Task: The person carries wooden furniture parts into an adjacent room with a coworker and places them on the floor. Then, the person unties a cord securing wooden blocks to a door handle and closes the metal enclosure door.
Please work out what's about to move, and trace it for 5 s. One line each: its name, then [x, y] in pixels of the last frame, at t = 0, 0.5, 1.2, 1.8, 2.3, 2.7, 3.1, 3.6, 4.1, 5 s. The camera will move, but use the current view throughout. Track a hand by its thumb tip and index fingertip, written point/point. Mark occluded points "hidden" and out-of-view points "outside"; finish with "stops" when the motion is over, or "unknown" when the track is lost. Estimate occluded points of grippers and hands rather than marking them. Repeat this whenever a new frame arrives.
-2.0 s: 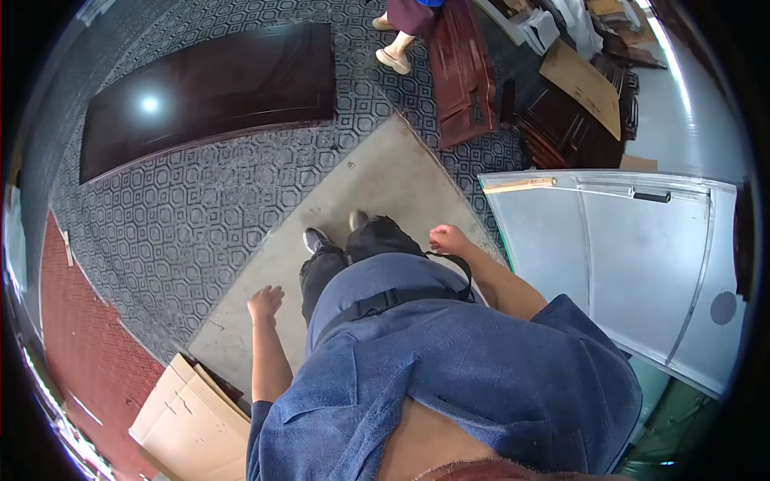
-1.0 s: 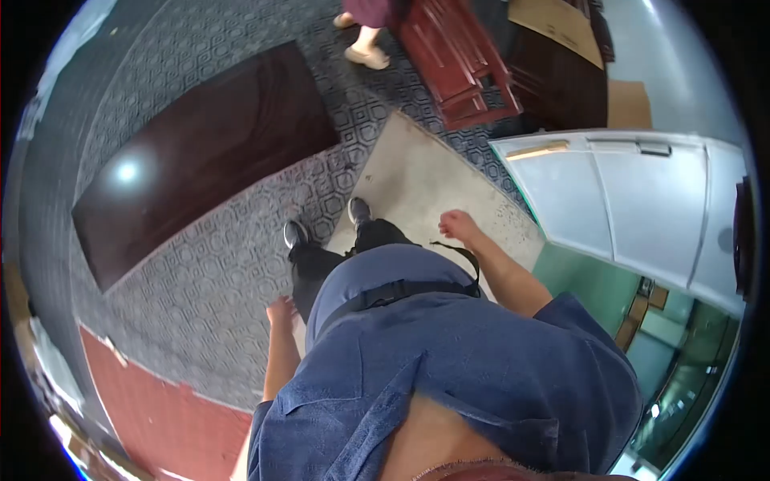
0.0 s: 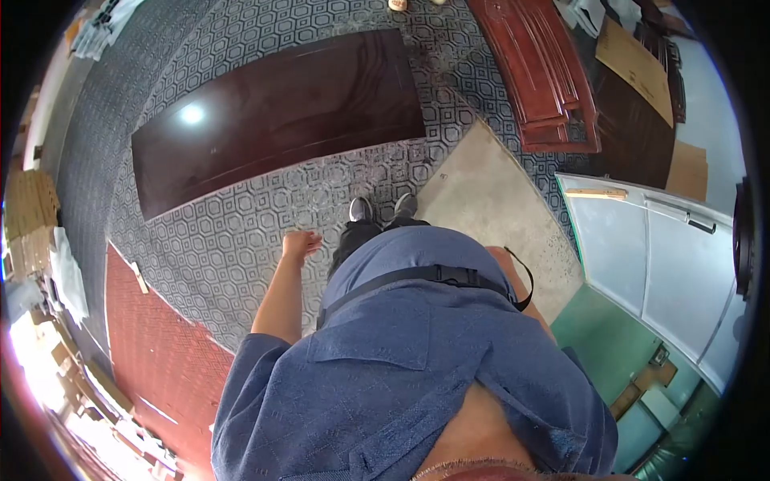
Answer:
left hand: [311, 232]/[316, 232] [319, 251]/[325, 251] [318, 244]/[326, 244] [345, 255]/[344, 253] [342, 273]/[343, 268] [323, 278]/[322, 276] [311, 277]/[310, 275] [290, 289]/[285, 285] [304, 270]/[308, 269] [361, 269]/[358, 269]
right hand: [486, 250]/[489, 259] [488, 230]/[485, 232] [478, 223]/[479, 230] [472, 227]/[475, 236] [462, 232]/[467, 240] [463, 235]/[461, 241] [463, 241]/[460, 248] [463, 248]/[460, 257] [462, 254]/[459, 259] [500, 257]/[496, 259]

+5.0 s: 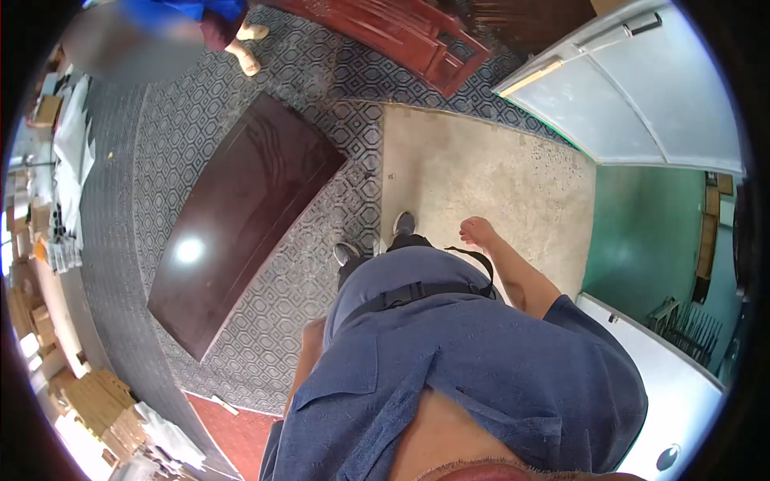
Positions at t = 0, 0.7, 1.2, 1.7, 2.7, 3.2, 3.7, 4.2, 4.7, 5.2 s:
grey metal door with black handle: [632, 102] [632, 102] [632, 102] [632, 102] [663, 101] [678, 129] [692, 126] stops
light wooden block: [529, 79] [529, 79] [529, 79] [529, 79] [529, 79] [528, 151] [529, 202] [563, 244] [582, 230] [599, 223]
white cord: [596, 47] [596, 47] [596, 47] [596, 47] [596, 47] [596, 47] [616, 171] [649, 162] [663, 160] [632, 151]
left hand: [330, 325]/[331, 325] [354, 222]/[355, 225] [545, 35]/[541, 36] outside [671, 50]/[661, 44] [674, 94]/[671, 89] [648, 128]/[649, 102] [644, 147]/[646, 138] [646, 103]/[640, 99] [645, 90]/[641, 86]
right hand: [462, 227]/[460, 231] [534, 215]/[528, 216] [544, 200]/[540, 201] [540, 210]/[535, 213] [556, 151]/[556, 156] [558, 138]/[569, 143] [552, 198]/[545, 196] [572, 225]/[572, 225] [606, 227]/[600, 226] [629, 227]/[623, 223]

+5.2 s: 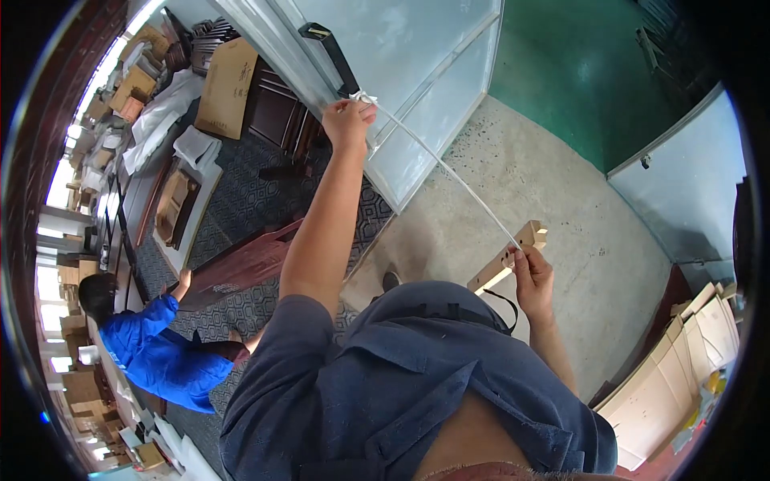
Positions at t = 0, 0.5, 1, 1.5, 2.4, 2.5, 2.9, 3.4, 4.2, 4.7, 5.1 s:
light wooden block: [505, 259] [520, 250] [474, 205] [479, 138] [433, 194] [429, 207] [372, 218] [286, 238] [281, 210] [285, 179] [278, 166]
white cord: [440, 162] [437, 160] [405, 151] [440, 58] [451, 178] [445, 173] [303, 148] [267, 168] [286, 154] [300, 135] [302, 128]
left hand: [359, 101]/[356, 100] [341, 114]/[341, 107] [440, 188]/[439, 173] [503, 259]/[507, 244] [420, 190]/[424, 184] [422, 200]/[425, 197] [428, 200]/[437, 182] [372, 251]/[383, 233] [330, 239]/[334, 222] [302, 190]/[303, 179] [302, 186]/[298, 177]
right hand: [520, 254]/[513, 254] [522, 240]/[517, 239] [495, 205]/[484, 208] [536, 59]/[510, 64] [493, 211]/[496, 206] [486, 213]/[486, 209] [477, 268]/[479, 260] [436, 243]/[422, 226] [387, 208]/[369, 193] [363, 205]/[362, 187] [371, 179]/[365, 154]

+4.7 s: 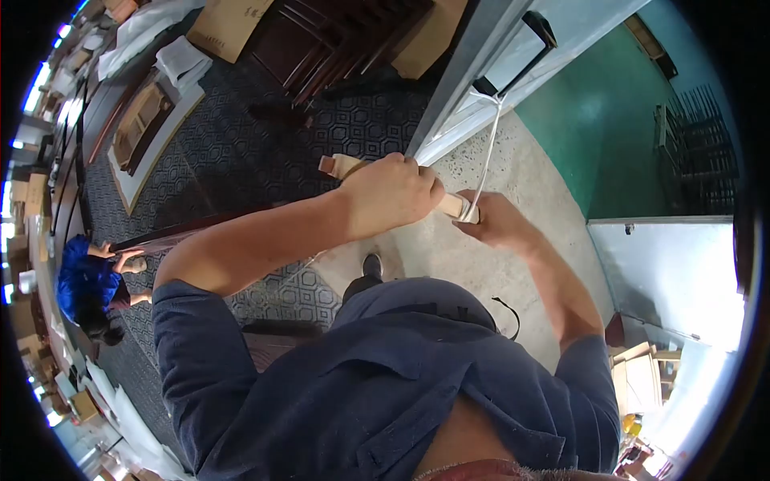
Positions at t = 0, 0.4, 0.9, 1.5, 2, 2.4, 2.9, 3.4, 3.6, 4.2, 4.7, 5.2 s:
grey metal door with black handle: [523, 54] [523, 54] [523, 54] [523, 54] [523, 54] [523, 54] [523, 54] [519, 78] [510, 81] [521, 82] [531, 89] [559, 126]
light wooden block: [439, 200] [455, 187] [469, 114] [560, 100] [564, 122] [557, 125] [533, 101] [524, 90] [516, 92] [524, 95] [533, 99] [544, 119]
white cord: [488, 156] [494, 148] hidden hidden hidden hidden [497, 123] [497, 120] [498, 117] [497, 129] [511, 136] [528, 160]
left hand: [412, 198]/[419, 185] [411, 192]/[401, 174] [469, 167]/[482, 144] [577, 145]/[538, 73] [585, 128]/[567, 112] [603, 103]/[599, 117] outside outside outside outside outside [593, 21]/[606, 35]
right hand: [462, 232]/[462, 209] [474, 204]/[487, 180] [466, 178]/[473, 157] [481, 158]/[491, 153] [491, 167]/[521, 141] [513, 147]/[530, 136] [506, 135]/[524, 140] [496, 122]/[517, 127] [498, 125]/[519, 125] [492, 140]/[509, 145] [505, 146]/[528, 128] [517, 168]/[545, 148]

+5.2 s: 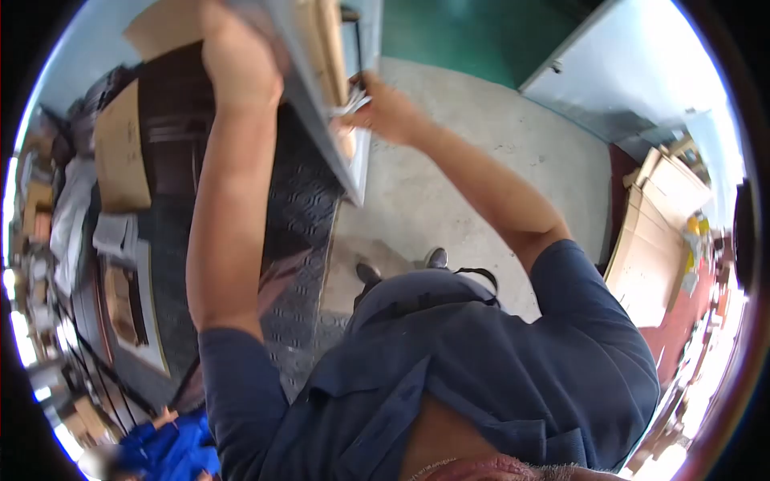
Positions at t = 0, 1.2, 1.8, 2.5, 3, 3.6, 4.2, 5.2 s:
grey metal door with black handle: [307, 72] outside outside hidden hidden outside outside [579, 15]
left hand: outside [650, 48]/[654, 24] [653, 31]/[650, 11] unknown
right hand: [339, 126]/[360, 83] [601, 89]/[611, 78] [613, 48]/[628, 49] unknown

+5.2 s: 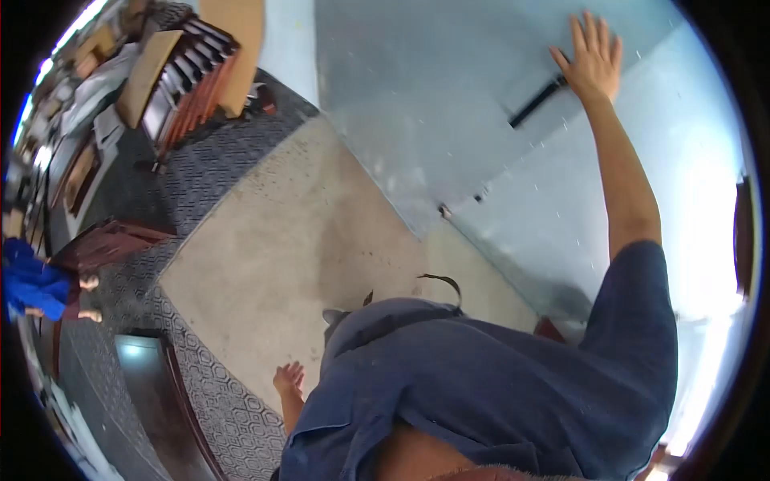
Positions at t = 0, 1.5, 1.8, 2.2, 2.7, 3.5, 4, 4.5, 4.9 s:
grey metal door with black handle: [457, 96] [237, 192] [259, 160] [287, 125] [287, 125] [386, 54] [389, 55] [448, 54] [467, 54]
left hand: [282, 369]/[291, 368] [200, 275]/[206, 274] [193, 266]/[203, 267] [197, 314]/[193, 312] [198, 191]/[208, 173] [338, 84]/[352, 136] [331, 98]/[355, 140] [525, 99]/[517, 129] [560, 90]/[554, 112]
right hand: [555, 50]/[581, 18] [143, 134]/[141, 121] [217, 110]/[229, 82] [307, 257]/[320, 253] [343, 304]/[350, 297] [418, 283]/[423, 278] [396, 264]/[401, 263] [391, 288]/[388, 287] [432, 310]/[429, 308]

